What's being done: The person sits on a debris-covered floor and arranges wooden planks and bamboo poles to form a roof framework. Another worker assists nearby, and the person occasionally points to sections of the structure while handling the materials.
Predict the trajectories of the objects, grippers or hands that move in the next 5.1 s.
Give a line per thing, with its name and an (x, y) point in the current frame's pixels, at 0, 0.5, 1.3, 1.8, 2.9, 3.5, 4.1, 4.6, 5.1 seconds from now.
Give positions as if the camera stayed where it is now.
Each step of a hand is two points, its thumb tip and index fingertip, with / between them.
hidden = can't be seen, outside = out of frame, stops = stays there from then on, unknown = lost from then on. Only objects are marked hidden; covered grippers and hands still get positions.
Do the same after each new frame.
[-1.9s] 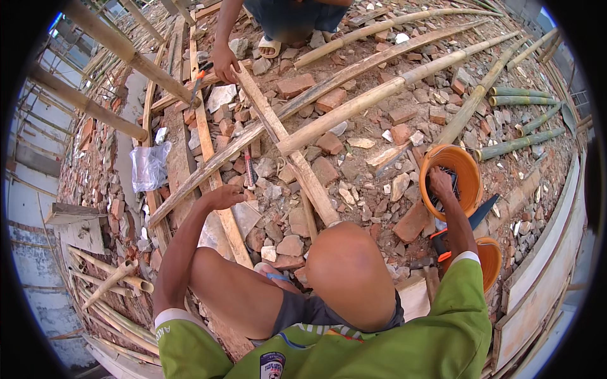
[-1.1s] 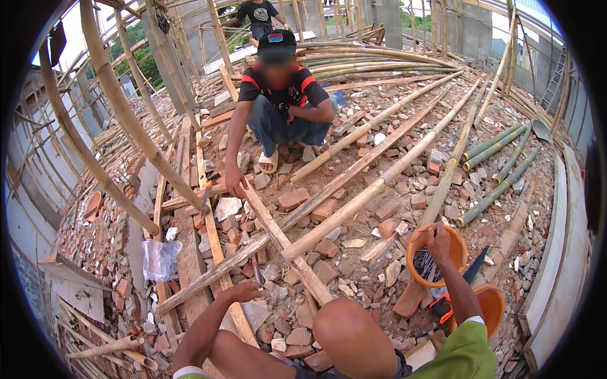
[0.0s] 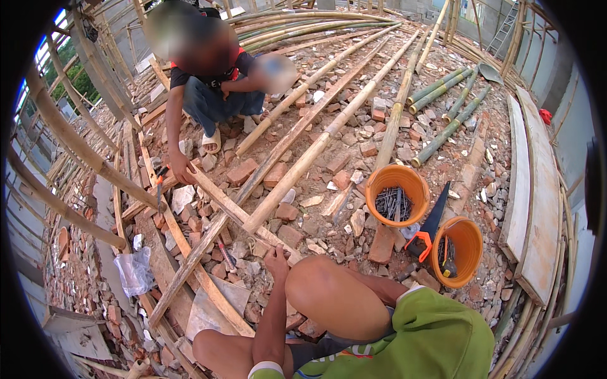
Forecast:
wooden-handled hammer: (281, 272) (281, 272) (281, 272) (281, 272) (272, 285) (273, 307) stops
left hand: (279, 245)/(284, 250) (263, 261)/(267, 265) (267, 269)/(271, 275) (270, 281)/(272, 287) (242, 264)/(249, 267) (202, 212)/(209, 217) (220, 274)/(217, 274) (230, 270)/(226, 268) (225, 275)/(220, 272)
right hand: (303, 251)/(300, 253) (368, 272)/(369, 270) (396, 284)/(396, 272) (350, 274)/(350, 264) (348, 272)/(349, 263) (343, 274)/(345, 265) (342, 276)/(344, 267) (341, 278)/(342, 269) (335, 279)/(337, 270)

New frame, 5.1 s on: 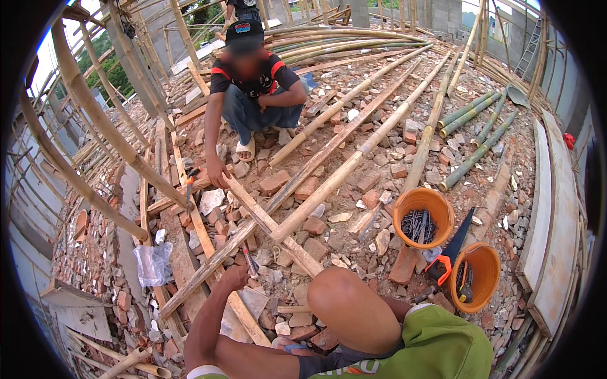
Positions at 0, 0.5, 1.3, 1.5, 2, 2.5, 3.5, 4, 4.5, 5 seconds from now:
wooden-handled hammer: (292, 309) (299, 268) (312, 244) (309, 243) (289, 231) (285, 238) (293, 238) (286, 240) (291, 227) (290, 216)
small metal nail: hidden (248, 231) (275, 231) (276, 231) (279, 230) (277, 232) (280, 236) hidden hidden hidden
left hand: (248, 276)/(243, 273) (254, 234)/(252, 242) (276, 230)/(275, 236) (277, 230)/(275, 236) (279, 232)/(278, 233) (279, 234)/(278, 232) (281, 242)/(274, 233) (284, 246)/(277, 237) (282, 242)/(274, 233) (278, 239)/(271, 230)
right hand: (356, 294)/(358, 286) (336, 288)/(330, 287) (340, 285)/(337, 274) (336, 283)/(334, 273) (307, 255)/(303, 233) (309, 256)/(303, 236) (317, 257)/(311, 237) (307, 256)/(300, 235) (313, 249)/(306, 227) (306, 237)/(304, 214)

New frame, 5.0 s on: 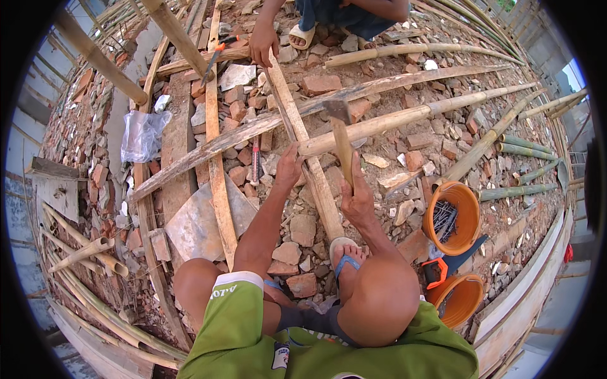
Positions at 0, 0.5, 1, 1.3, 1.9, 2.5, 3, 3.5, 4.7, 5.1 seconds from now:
wooden-handled hammer: (342, 142) (373, 147) (318, 164) (342, 175) (369, 214) (390, 247) (390, 247) (390, 247) hidden hidden
left hand: (303, 152)/(299, 138) (303, 157)/(299, 143) (301, 159)/(297, 146) (303, 156)/(301, 145) (242, 151)/(239, 133) (266, 153)/(260, 130) (271, 176)/(269, 159) (303, 196)/(303, 175) (312, 210)/(311, 181) (297, 203)/(297, 175)
right hand: (345, 175)/(360, 147) (345, 182)/(366, 158) (335, 200)/(336, 175) (348, 211)/(358, 186) (395, 249)/(401, 241) (445, 227)/(451, 180) (390, 196)/(390, 181) (346, 212)/(341, 199) (340, 154)/(336, 149) (453, 150)/(451, 146)

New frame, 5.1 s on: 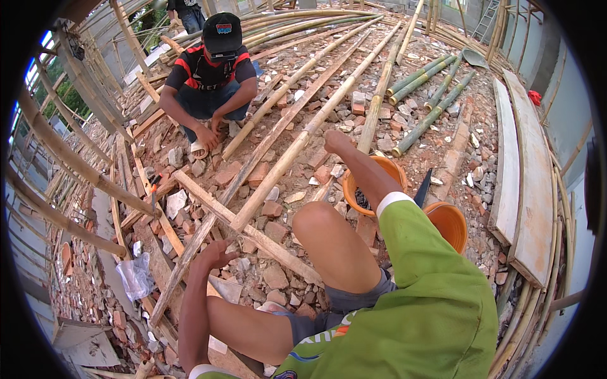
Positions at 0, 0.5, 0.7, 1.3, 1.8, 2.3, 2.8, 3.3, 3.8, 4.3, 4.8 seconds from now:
left hand: (239, 257)/(232, 242) (227, 249)/(220, 242) (220, 260)/(213, 254) (235, 248)/(227, 241) (237, 245)/(231, 238) (232, 250)/(225, 242) (232, 249)/(227, 240) (260, 248)/(256, 233) (251, 252)/(250, 237) (253, 250)/(253, 236) (241, 248)/(238, 237)
right hand: (326, 144)/(326, 143) (287, 119)/(291, 118) (279, 162)/(279, 155) (257, 187)/(256, 182) (270, 187)/(269, 183) (257, 190)/(259, 184) (391, 39)/(407, 23) (476, 38)/(484, 19) (460, 54)/(461, 54) (421, 36)/(421, 30) outside

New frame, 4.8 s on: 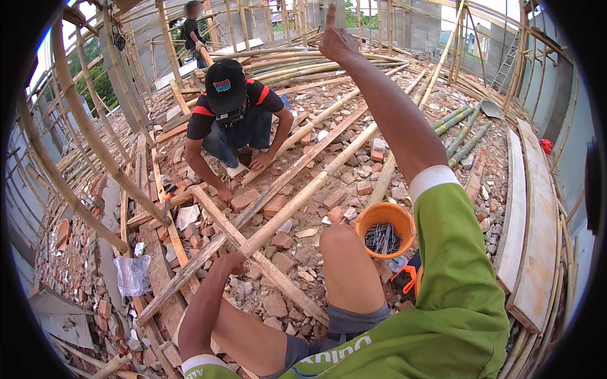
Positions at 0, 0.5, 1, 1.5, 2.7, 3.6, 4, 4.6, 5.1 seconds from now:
left hand: (248, 271)/(246, 261) (239, 274)/(232, 266) (248, 279)/(245, 267) (246, 277)/(241, 266) (101, 283)/(77, 272) (66, 264)/(44, 247) (89, 173)/(78, 153) (227, 268)/(218, 260) (235, 265)/(228, 259)
right hand: (328, 44)/(338, 14) (327, 59)/(329, 55) (397, 96)/(420, 73) (375, 183)/(389, 176) (240, 163)/(232, 156) (257, 224)/(260, 222) (264, 223)/(268, 222) (264, 230)/(268, 229) (265, 235)/(262, 234)

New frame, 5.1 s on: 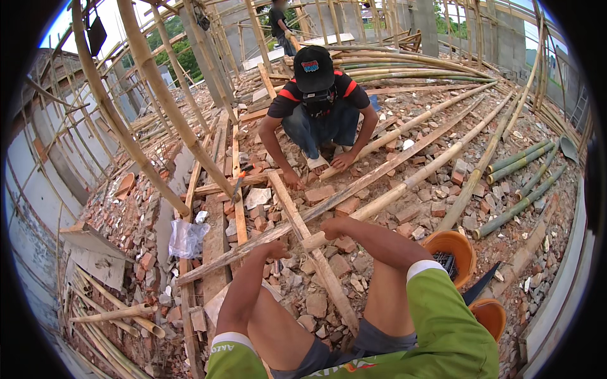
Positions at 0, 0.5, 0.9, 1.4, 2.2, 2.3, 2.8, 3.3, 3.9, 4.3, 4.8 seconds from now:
left hand: (292, 257)/(287, 249) (314, 252)/(313, 248) (311, 251)/(308, 250) (295, 257)/(294, 252) (300, 256)/(297, 246) (299, 256)/(295, 247) (301, 257)/(295, 247) (299, 258)/(294, 249) (299, 257)/(295, 247) stops
right hand: (331, 237)/(328, 234) (319, 258)/(312, 250) (319, 258)/(313, 251) (334, 239)/(328, 234) (342, 228)/(341, 224) (341, 229)/(340, 226) (342, 229)/(336, 222) (339, 231)/(340, 229) (378, 145)/(398, 128) (375, 149)/(390, 129) (359, 178)/(362, 168)

